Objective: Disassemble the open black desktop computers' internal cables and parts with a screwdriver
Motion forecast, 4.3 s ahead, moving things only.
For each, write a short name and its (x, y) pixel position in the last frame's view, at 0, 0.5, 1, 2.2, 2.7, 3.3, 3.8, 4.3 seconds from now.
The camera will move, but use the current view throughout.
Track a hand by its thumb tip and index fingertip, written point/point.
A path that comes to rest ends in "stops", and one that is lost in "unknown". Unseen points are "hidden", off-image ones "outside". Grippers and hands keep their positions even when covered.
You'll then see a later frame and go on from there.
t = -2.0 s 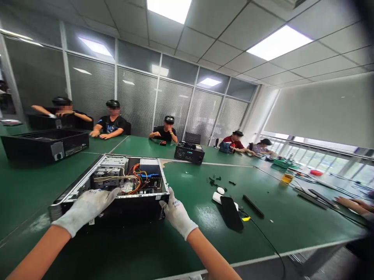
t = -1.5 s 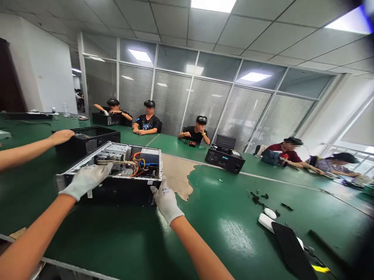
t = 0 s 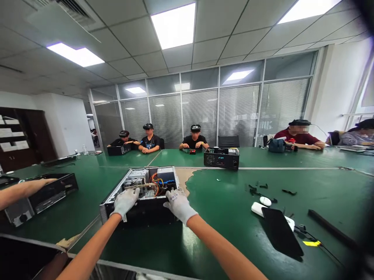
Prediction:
open black desktop computer case: (143, 196) (171, 190) (177, 178) (179, 171) stops
left hand: (131, 197)/(137, 190) (164, 187)/(164, 183) (173, 171)/(171, 172) unknown
right hand: (165, 206)/(168, 198) (189, 187)/(194, 195) (194, 174)/(194, 170) (190, 167)/(190, 166) (194, 198)/(190, 194) (193, 199)/(189, 198) (190, 197)/(189, 196) (190, 199)/(187, 196)

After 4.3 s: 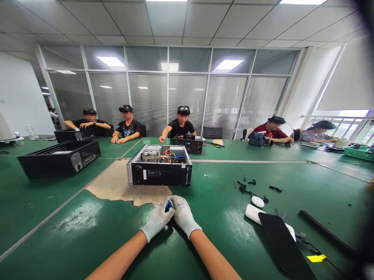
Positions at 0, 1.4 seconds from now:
blue-handled screwdriver: (168, 206) (175, 217)
left hand: (170, 209)/(171, 207) (178, 215)/(178, 215)
right hand: (172, 205)/(168, 200) (161, 160)/(164, 161)

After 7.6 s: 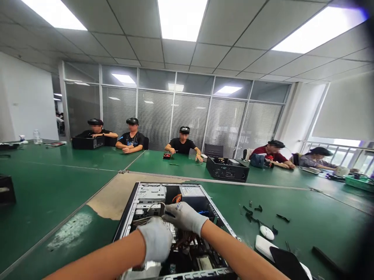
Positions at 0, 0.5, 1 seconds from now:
multicolored power cable bundle: (178, 218) (180, 211) (184, 213)
left hand: (163, 254)/(161, 252) (172, 259)/(170, 247) (184, 236)/(183, 228)
right hand: (163, 219)/(168, 219) (182, 245)/(181, 238) unknown

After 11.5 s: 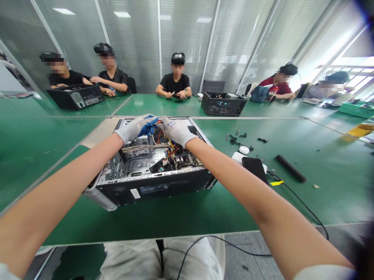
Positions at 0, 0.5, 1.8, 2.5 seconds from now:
multicolored power cable bundle: (168, 142) (168, 138) (175, 145) (170, 138)
left hand: (158, 117)/(158, 122) (159, 124)/(159, 119) (162, 129)/(160, 128) (165, 133)/(164, 125)
right hand: (158, 125)/(164, 122) (162, 129)/(163, 125) (164, 130)/(165, 128) (168, 116)/(165, 124)

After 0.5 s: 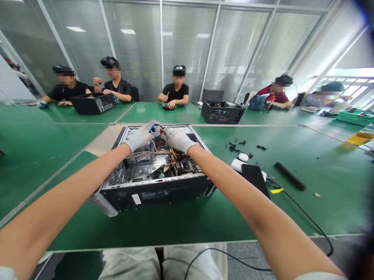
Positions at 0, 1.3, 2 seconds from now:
multicolored power cable bundle: (168, 145) (175, 152) (171, 146)
left hand: (161, 132)/(160, 128) (163, 137)/(161, 135) (165, 141)/(165, 134)
right hand: (163, 137)/(164, 133) (165, 138)/(166, 135) (169, 125)/(166, 132)

